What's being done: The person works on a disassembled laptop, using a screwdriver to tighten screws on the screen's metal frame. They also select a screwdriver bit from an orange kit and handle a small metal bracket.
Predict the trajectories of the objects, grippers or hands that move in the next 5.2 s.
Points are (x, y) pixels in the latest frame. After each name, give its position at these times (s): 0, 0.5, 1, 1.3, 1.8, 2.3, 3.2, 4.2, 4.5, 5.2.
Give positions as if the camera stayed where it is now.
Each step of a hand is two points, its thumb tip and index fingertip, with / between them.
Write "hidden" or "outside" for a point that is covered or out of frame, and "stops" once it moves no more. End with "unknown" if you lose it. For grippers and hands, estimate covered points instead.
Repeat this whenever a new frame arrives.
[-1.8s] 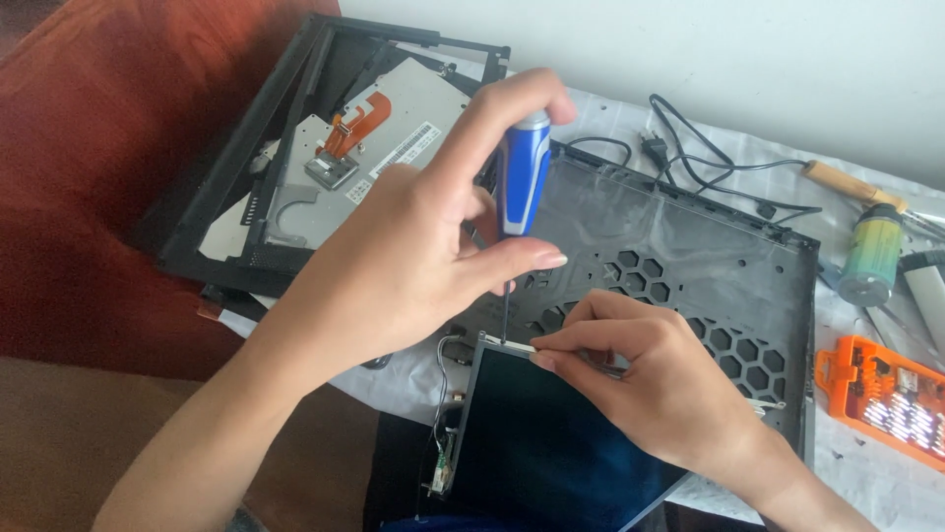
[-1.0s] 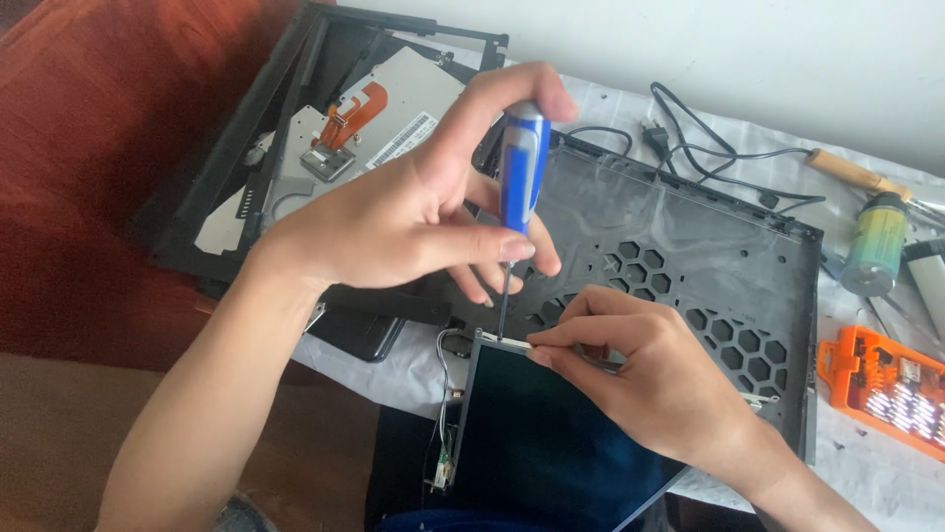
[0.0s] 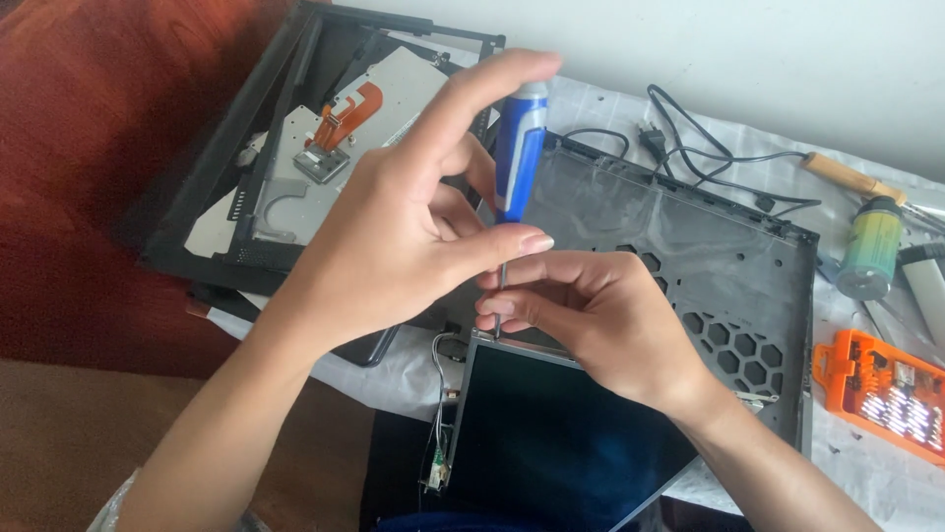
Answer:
blue and grey screwdriver: (515, 188) (514, 201) (519, 207) (518, 213) (519, 214) (490, 164) outside outside outside outside
left hand: (544, 243)/(541, 66) (543, 260)/(541, 87) (538, 268)/(546, 97) (531, 269)/(546, 107) (513, 271)/(544, 107) (509, 227)/(435, 28) outside (848, 371)/(834, 378) (855, 355)/(864, 374) (856, 344)/(836, 353)
right hand: (499, 305)/(478, 289) (496, 314)/(486, 312) (495, 320)/(484, 313) (494, 325)/(482, 305) (488, 329)/(488, 321) (623, 325)/(602, 297) outside outside outside outside

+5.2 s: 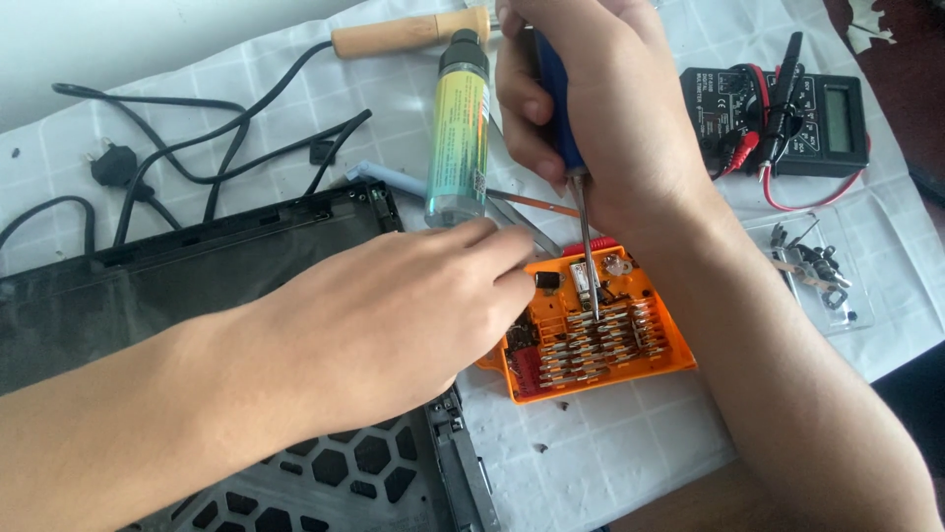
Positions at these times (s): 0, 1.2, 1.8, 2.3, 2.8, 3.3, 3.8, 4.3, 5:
blue and grey screwdriver: (570, 145) (564, 145) (551, 141) (650, 93) (571, 123) (538, 64) (552, 83) (561, 71) (551, 74)
metal tweezers: (524, 226) (524, 226) (524, 226) (524, 226) (524, 226) (524, 226) hidden hidden (510, 306)
yellow-green bottle with black cap: (459, 133) (459, 133) (459, 133) (459, 133) (464, 126) (510, 131) (501, 106) (497, 96) (497, 113)
light blue stick-shaped tool: (391, 177) (391, 177) (391, 177) (406, 188) (420, 197) (417, 227) (400, 196) stops
left hand: (479, 302)/(469, 324) (509, 329)/(518, 341) (520, 299)/(513, 307) (442, 223)/(466, 201) (392, 205)/(427, 194) (404, 172)/(421, 202) (505, 238)/(512, 240) (522, 207)/(533, 206) (557, 338)/(562, 323)
right hand: (508, 0)/(519, 40) outside/(524, 56) outside/(489, 80) outside (437, 13)/(451, 107) (453, 47)/(517, 134) (479, 136)/(558, 138) (509, 119)/(579, 128) (482, 120)/(575, 127)

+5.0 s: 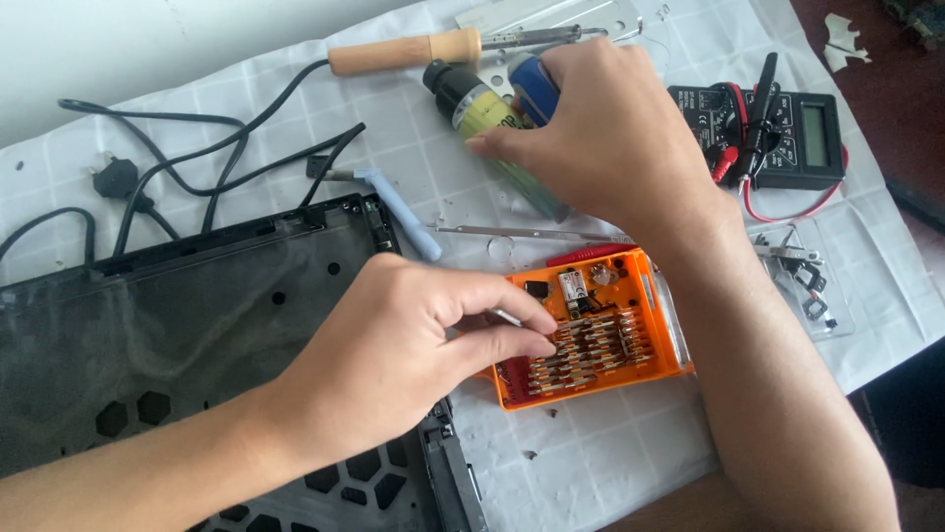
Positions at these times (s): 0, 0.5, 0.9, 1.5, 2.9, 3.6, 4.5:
metal tweezers: (502, 315) (498, 312) (493, 304) (498, 310) (509, 308) (508, 308) (559, 349)
left hand: (548, 346)/(553, 331) (541, 341)/(548, 330) (533, 330)/(544, 318) (538, 333)/(545, 323) (553, 334)/(554, 318) (556, 328)/(554, 323) (561, 350)/(570, 349)

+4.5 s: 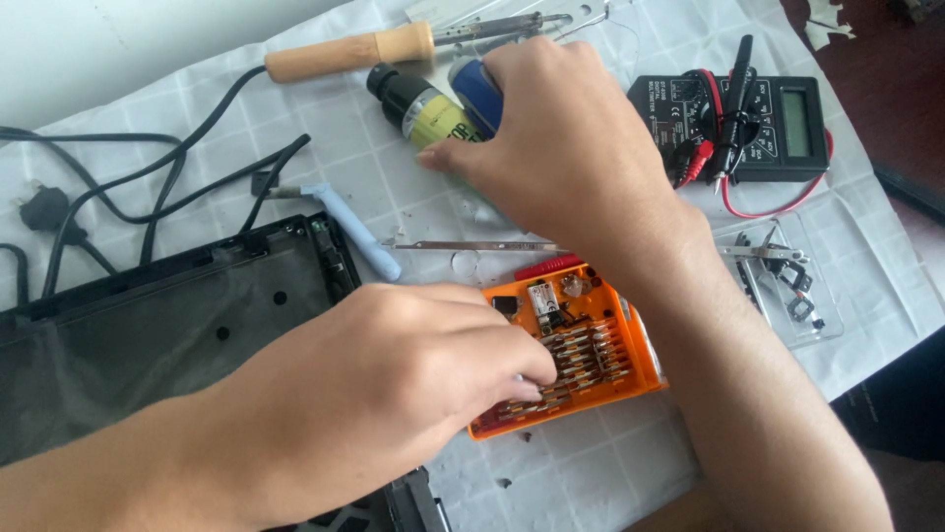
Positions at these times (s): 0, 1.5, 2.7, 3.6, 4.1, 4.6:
left hand: (518, 385)/(525, 386) (472, 350)/(497, 394) (494, 361)/(511, 392) (492, 360)/(479, 391) (491, 356)/(485, 395) (498, 360)/(491, 395)

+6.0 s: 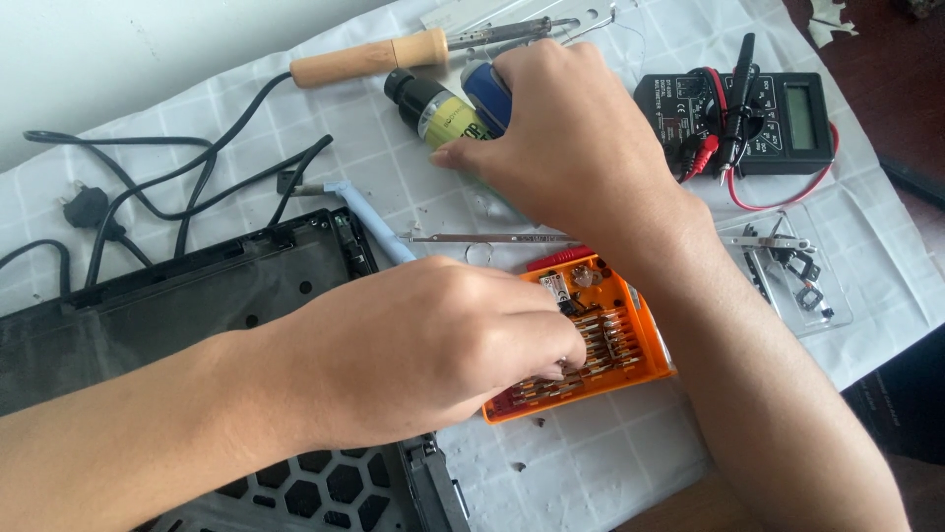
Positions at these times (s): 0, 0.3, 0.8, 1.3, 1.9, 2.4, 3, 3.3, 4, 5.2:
blue and grey screwdriver: (492, 98) (492, 97) (494, 96) (493, 100) (450, 156) outside outside outside outside outside
metal tweezers: (561, 364) (561, 362) hidden hidden (143, 420) outside outside outside outside outside
yellow-green bottle with black cap: (449, 127) (449, 127) (450, 127) (450, 127) (378, 171) (309, 287) stops
left hand: (521, 355)/(545, 365) (523, 360)/(555, 361) (526, 350)/(514, 382) (540, 396)/(543, 402) (171, 431)/(168, 387) outside outside outside outside outside
right hand: (443, 154)/(532, 143) (443, 154)/(533, 142) (442, 153)/(527, 146) (443, 153)/(532, 149) (378, 191)/(402, 160) outside outside outside outside outside

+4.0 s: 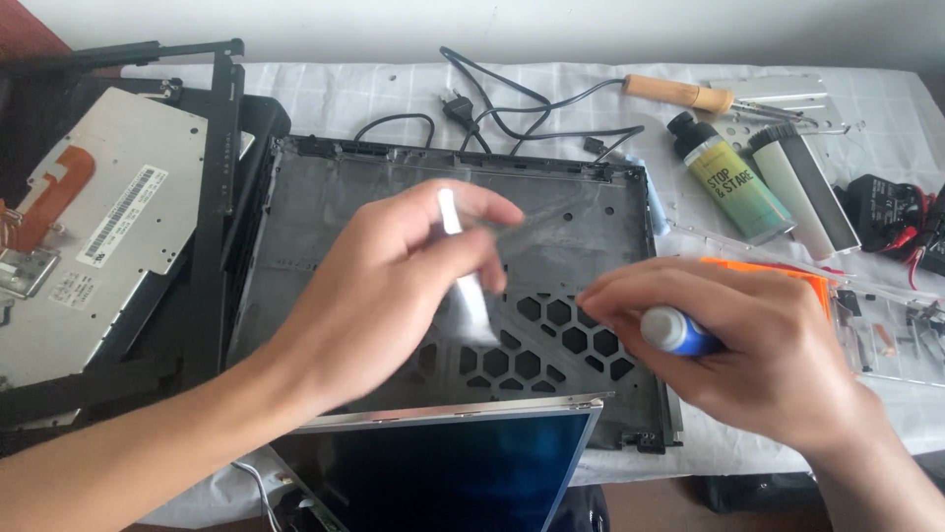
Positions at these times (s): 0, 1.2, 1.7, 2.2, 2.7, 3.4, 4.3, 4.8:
blue and grey screwdriver: (682, 334) (655, 427) (644, 438) (672, 440) (885, 223) (647, 222) (636, 269) (675, 257)
metal tweezers: (517, 231) (495, 384) (490, 379) hidden hidden (361, 355) (359, 357) hidden
laptop screen panel: (440, 470) (482, 491) (475, 489) (473, 496) (485, 500) (484, 509) (481, 522) outside
thin metal hinge bracket: hidden (551, 385) (552, 381) (554, 383) (574, 397) (570, 403) (569, 410) (578, 412)
left hand: (485, 233)/(521, 225) (531, 394)/(530, 396) (529, 389)/(529, 395) (527, 393)/(527, 399) (532, 406)/(529, 408) (530, 408)/(512, 412) (530, 407)/(521, 412) (617, 391)/(609, 378)
right hand: (615, 314)/(595, 306) (647, 401)/(593, 389) (672, 394)/(592, 384) (699, 407)/(594, 386) outside/(878, 149) (766, 70)/(638, 145) (696, 119)/(593, 131) (779, 188)/(634, 140)

